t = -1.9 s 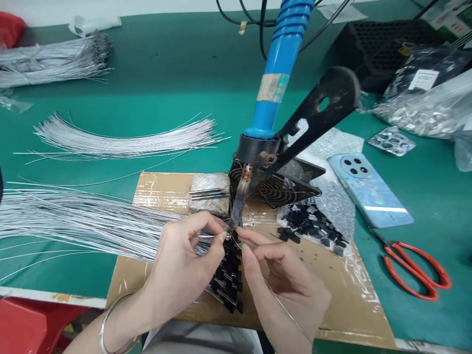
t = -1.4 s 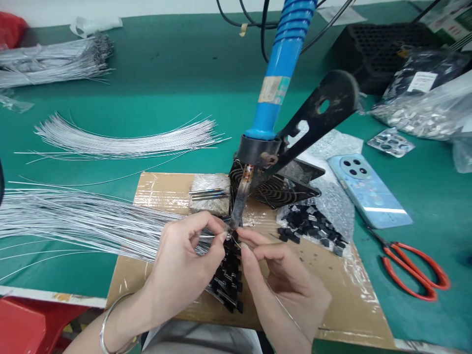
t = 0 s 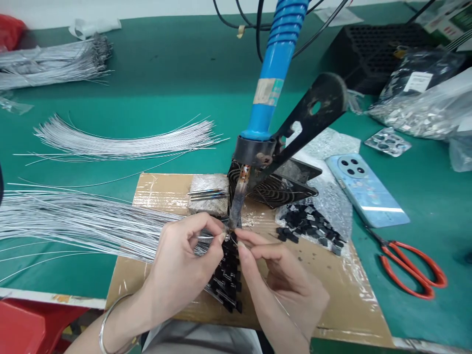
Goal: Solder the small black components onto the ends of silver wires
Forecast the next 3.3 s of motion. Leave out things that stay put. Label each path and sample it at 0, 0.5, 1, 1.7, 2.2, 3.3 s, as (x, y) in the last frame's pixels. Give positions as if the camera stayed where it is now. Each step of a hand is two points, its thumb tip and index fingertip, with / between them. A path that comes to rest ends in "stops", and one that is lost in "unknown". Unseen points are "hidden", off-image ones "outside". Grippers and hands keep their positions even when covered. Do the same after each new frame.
silver wire pair: (203, 239) (203, 239) (202, 238) (203, 238) (202, 239) (200, 259)
small black component: (231, 234) (230, 234) (230, 234) (231, 235) (231, 235) (230, 256)
left hand: (220, 235)/(224, 246) (221, 234)/(225, 245) (220, 236)/(222, 246) (220, 236)/(224, 246) (219, 235)/(221, 245) (211, 255)/(208, 268)
right hand: (241, 250)/(243, 262) (240, 249)/(241, 259) (240, 249)/(240, 260) (239, 248)/(240, 260) (239, 248)/(240, 260) (234, 248)/(231, 264)

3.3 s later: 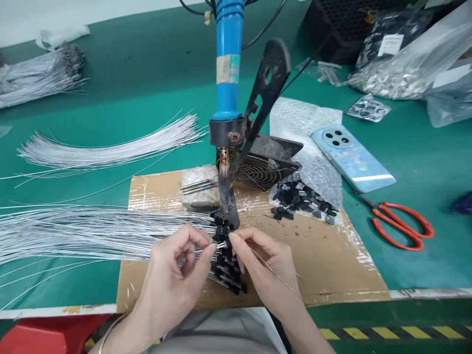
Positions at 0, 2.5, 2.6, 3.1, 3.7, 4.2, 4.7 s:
thin solder wire: (273, 271) hidden (290, 261) (263, 273) (256, 268) (269, 245) (257, 263)
silver wire pair: hidden (51, 200) (75, 216) (84, 231) (146, 252) (187, 249) (192, 253)
left hand: (209, 245)/(208, 258) (133, 210)/(129, 217) (144, 232)/(139, 238) (155, 245)/(149, 258) (211, 261)/(216, 264) (212, 245)/(207, 257) (212, 245)/(207, 259)

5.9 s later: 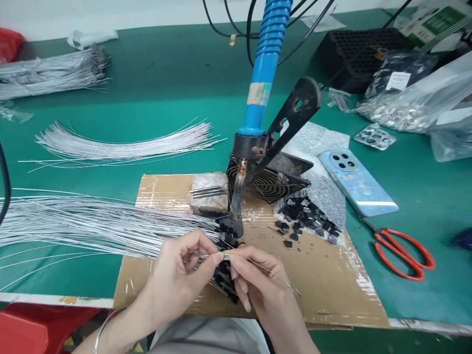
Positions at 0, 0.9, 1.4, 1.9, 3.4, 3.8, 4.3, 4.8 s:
thin solder wire: (267, 272) (267, 272) (267, 270) (267, 272) (267, 269) (266, 272) (266, 276) (289, 274)
left hand: (221, 254)/(214, 266) (219, 251)/(215, 265) (221, 252)/(216, 268) (222, 251)/(217, 266) (219, 251)/(218, 267) (216, 250)/(217, 264) (218, 249)/(219, 266) (218, 245)/(218, 255)
right hand: (233, 256)/(225, 262) (235, 256)/(226, 259) (236, 253)/(230, 264) (235, 253)/(227, 258) (235, 255)/(228, 262) (235, 254)/(226, 255) (238, 254)/(229, 258) (262, 251)/(258, 243)

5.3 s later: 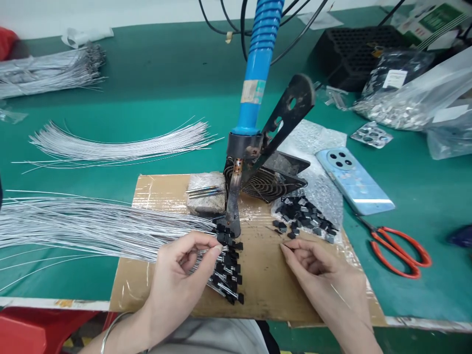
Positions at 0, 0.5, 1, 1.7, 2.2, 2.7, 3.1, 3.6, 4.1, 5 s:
thin solder wire: (324, 278) (296, 275) (274, 278) (276, 279) (272, 283) (273, 276) (276, 271) (276, 270) (275, 271) (272, 272)
silver wire pair: (199, 254) (200, 256) (200, 256) (201, 247) (201, 238) (203, 231) stops
small black component: (283, 243) (252, 252) (227, 253) (226, 247) (227, 234) (228, 229) stops
left hand: (215, 248)/(220, 255) (217, 250)/(221, 259) (219, 253)/(224, 265) (221, 247)/(221, 257) (219, 235)/(219, 244) (220, 228)/(221, 236) (221, 223)/(222, 231) (220, 224)/(221, 232) stops
right hand: (284, 247)/(285, 249) (256, 249)/(255, 247) (230, 252)/(226, 252) (263, 250)/(238, 234) (251, 250)/(253, 270) (246, 244)/(251, 262) (249, 239)/(255, 259) (249, 239)/(255, 260) (248, 237)/(254, 259) (246, 239)/(251, 258)

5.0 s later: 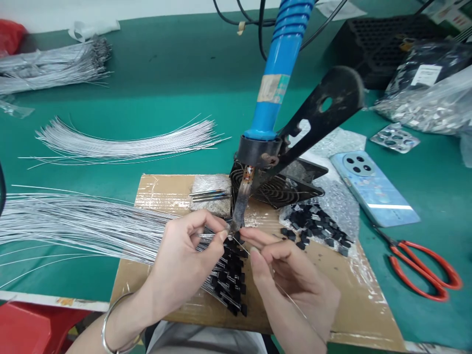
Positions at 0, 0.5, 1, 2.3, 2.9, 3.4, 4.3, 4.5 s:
right hand: (253, 249)/(258, 270) (253, 249)/(258, 271) (252, 248)/(256, 269) (247, 251)/(251, 267) (246, 250)/(250, 264) (246, 249)/(249, 266) (244, 250)/(246, 263) (245, 250)/(246, 263)

